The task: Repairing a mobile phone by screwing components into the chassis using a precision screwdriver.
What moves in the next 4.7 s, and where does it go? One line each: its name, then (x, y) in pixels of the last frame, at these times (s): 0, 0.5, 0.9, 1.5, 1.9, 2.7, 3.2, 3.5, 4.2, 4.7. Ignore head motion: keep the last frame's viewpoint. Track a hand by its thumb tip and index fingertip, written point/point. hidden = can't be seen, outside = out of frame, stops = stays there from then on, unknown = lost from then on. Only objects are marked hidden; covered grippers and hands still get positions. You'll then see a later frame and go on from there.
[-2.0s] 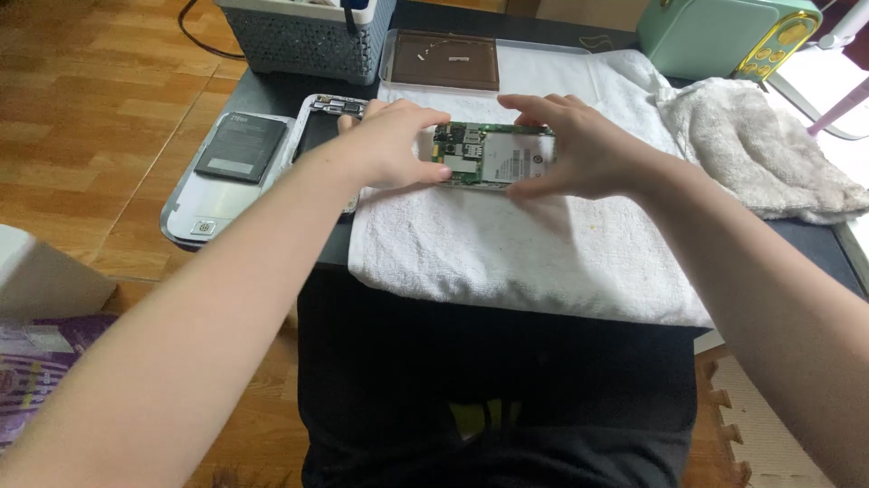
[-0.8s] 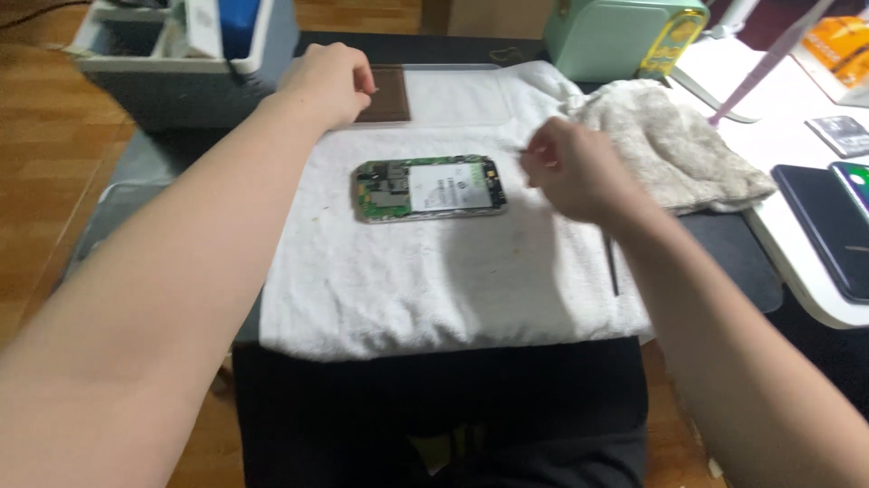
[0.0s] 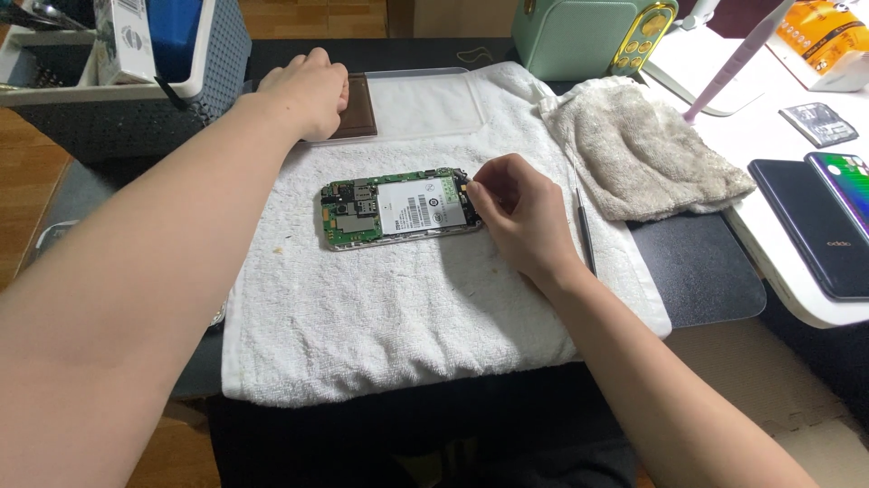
small silver precision screwdriver: (479, 191) (444, 151) (387, 180) (364, 197) (361, 199) (331, 171) (330, 161) (331, 163) (329, 165) (316, 190)
tiny screw: hidden (318, 167) (322, 205) (324, 209) (323, 211) (311, 194) (308, 194) (308, 196) (316, 196) hidden
left hand: (325, 113)/(339, 108) (333, 166)/(334, 169) (325, 207)/(317, 211) (327, 211)/(302, 209) (324, 211)/(298, 211) (308, 196)/(281, 201) (312, 199)/(288, 196) (310, 197)/(284, 198) (319, 197)/(291, 182) (313, 230)/(301, 176)
right hand: (470, 188)/(475, 186) (440, 141)/(439, 151) (383, 164)/(374, 182) (364, 182)/(353, 196) (361, 189)/(346, 197) (323, 168)/(325, 180) (319, 157)/(326, 174) (321, 158)/(325, 172) (321, 161)/(324, 174) (315, 192)/(315, 195)

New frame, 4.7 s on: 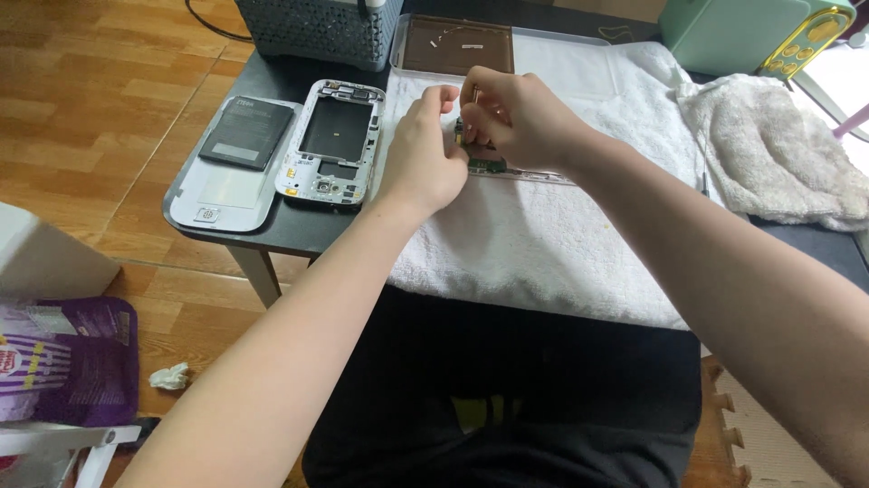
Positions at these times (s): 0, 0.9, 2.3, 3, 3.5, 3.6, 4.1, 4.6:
right hand: (470, 112)/(469, 115) (471, 119)/(469, 123) (454, 111)/(485, 127) (436, 103)/(497, 135) (452, 108)/(499, 131) (437, 96)/(488, 133) (441, 126)/(485, 129) (439, 111)/(502, 138)

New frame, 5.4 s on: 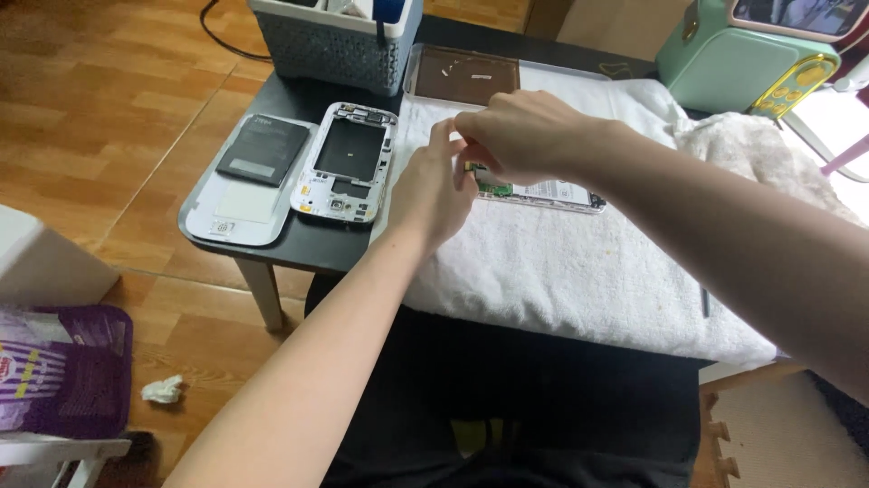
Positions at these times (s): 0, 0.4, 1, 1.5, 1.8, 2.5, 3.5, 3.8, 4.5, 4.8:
small silver precision screwdriver: (475, 146) (476, 145) (482, 145) (477, 146) (477, 146) (478, 147) (500, 139) (638, 185) (641, 191) (643, 194)
left hand: (466, 173)/(457, 124) (466, 168)/(462, 123) (463, 173)/(462, 122) (464, 173)/(461, 125) (462, 174)/(459, 122) (465, 171)/(462, 133) (468, 175)/(467, 126) (499, 159)/(503, 138) (514, 168)/(515, 158) (515, 168)/(534, 138)
right hand: (464, 154)/(482, 155) (466, 140)/(488, 155) (478, 152)/(495, 146) (467, 149)/(476, 155) (464, 145)/(502, 157) (489, 171)/(473, 155) (467, 141)/(498, 161) (624, 175)/(627, 182) (590, 175)/(578, 165) (589, 175)/(579, 175)

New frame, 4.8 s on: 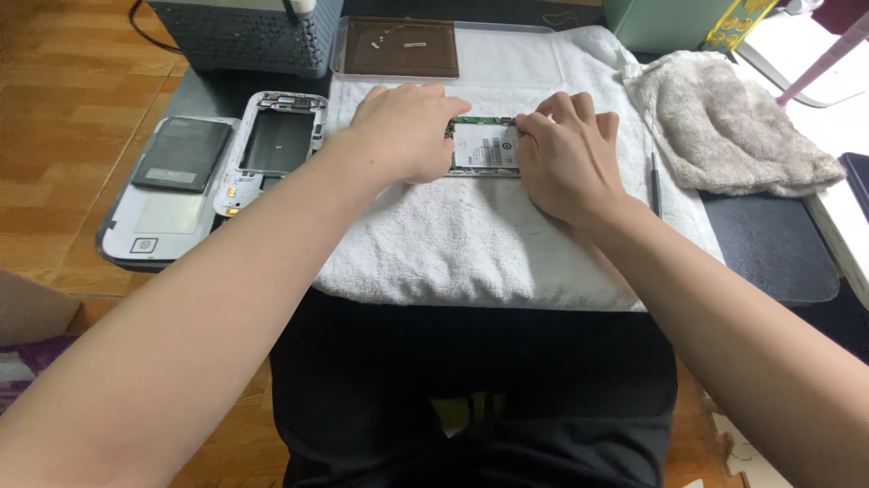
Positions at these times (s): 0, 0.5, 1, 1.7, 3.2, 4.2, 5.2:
left hand: (449, 140)/(468, 106) (429, 126)/(464, 131) (492, 114)/(496, 125) (484, 116)/(499, 126) (487, 125)/(502, 132) (478, 127)/(460, 126) (465, 138)/(459, 100)
right hand: (528, 137)/(521, 138) (531, 115)/(525, 119) (526, 119)/(528, 119) (521, 119)/(526, 122) (517, 116)/(523, 117) (515, 114)/(521, 104) (364, 64)/(356, 59)

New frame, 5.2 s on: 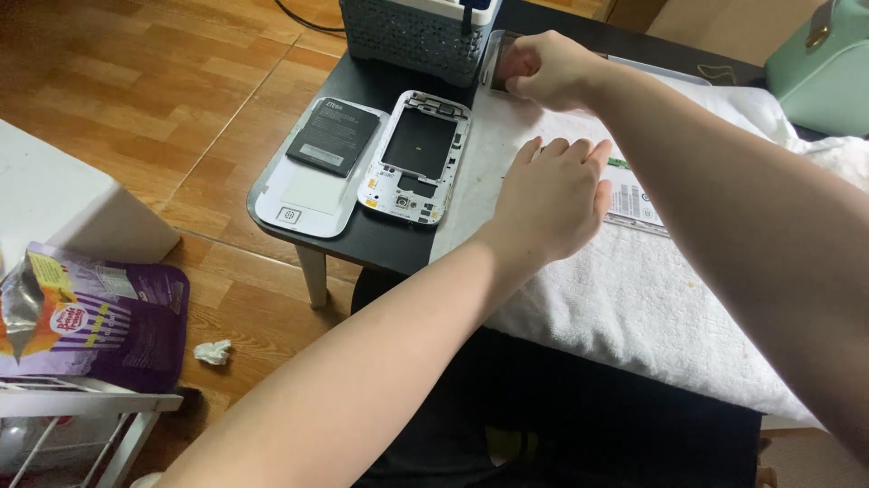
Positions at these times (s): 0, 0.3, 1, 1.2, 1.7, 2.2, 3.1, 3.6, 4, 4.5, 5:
small silver precision screwdriver: (739, 229) (739, 229) (739, 229) (739, 229) (739, 229) (739, 229) (774, 210) (632, 171) (638, 163) stops
tiny screw: hidden hidden hidden (524, 68) (611, 167) (622, 172) (606, 165) (598, 162) stops
left hand: (604, 183)/(605, 143) (605, 182)/(606, 146) (604, 181)/(599, 160) (605, 182)/(604, 148) (607, 175)/(612, 168) (613, 179)/(617, 184) (552, 126)/(552, 141) (594, 150)/(598, 160) (594, 148)/(597, 156) (596, 153)/(596, 158) (595, 159)/(592, 167)
right hand: (510, 84)/(502, 77) (510, 85)/(499, 84) (508, 78)/(508, 84) (536, 51)/(536, 62) (617, 162)/(605, 184) (632, 178)/(609, 203) (761, 209)/(756, 206) (644, 148)/(620, 155) (669, 143)/(631, 154) (664, 137)/(628, 154) (666, 135)/(631, 156)

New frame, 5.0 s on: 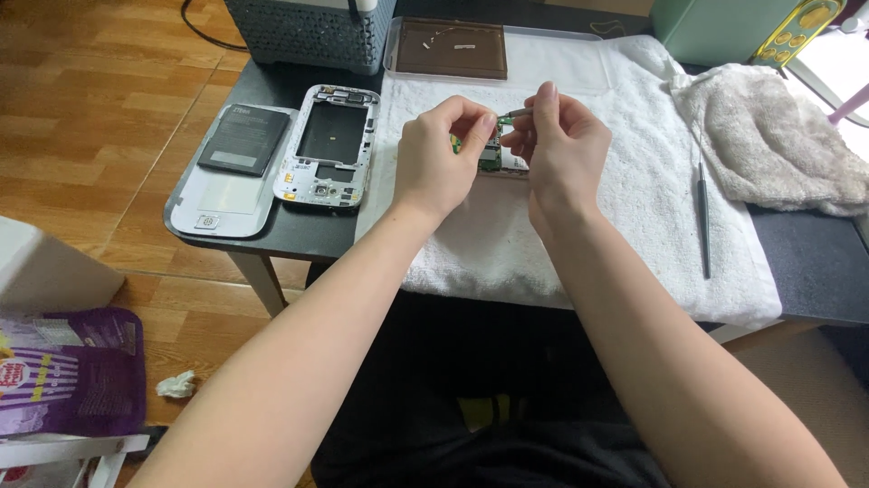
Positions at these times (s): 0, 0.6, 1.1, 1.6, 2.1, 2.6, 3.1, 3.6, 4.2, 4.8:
small silver precision screwdriver: (524, 111) (520, 105) (513, 100) (513, 95) (569, 97) (604, 103) (595, 108) (592, 102) (588, 105) (595, 106)
tiny screw: (496, 118) (493, 114) (488, 113) (483, 104) (529, 118) hidden hidden hidden hidden hidden
left hand: (492, 118)/(493, 127) (486, 114)/(490, 125) (483, 112)/(485, 123) (477, 102)/(474, 113) (525, 115)/(509, 126) (575, 143)/(556, 150) (580, 151)/(564, 139) (573, 155)/(560, 146) (577, 155)/(566, 138) (577, 155)/(565, 138)
right hand: (548, 84)/(524, 110) (541, 72)/(513, 113) (529, 58)/(521, 113) (526, 70)/(497, 100) (577, 69)/(553, 101) (599, 88)/(590, 114) (594, 92)/(587, 115) (584, 87)/(583, 115) (570, 77)/(617, 117) (582, 79)/(634, 115)

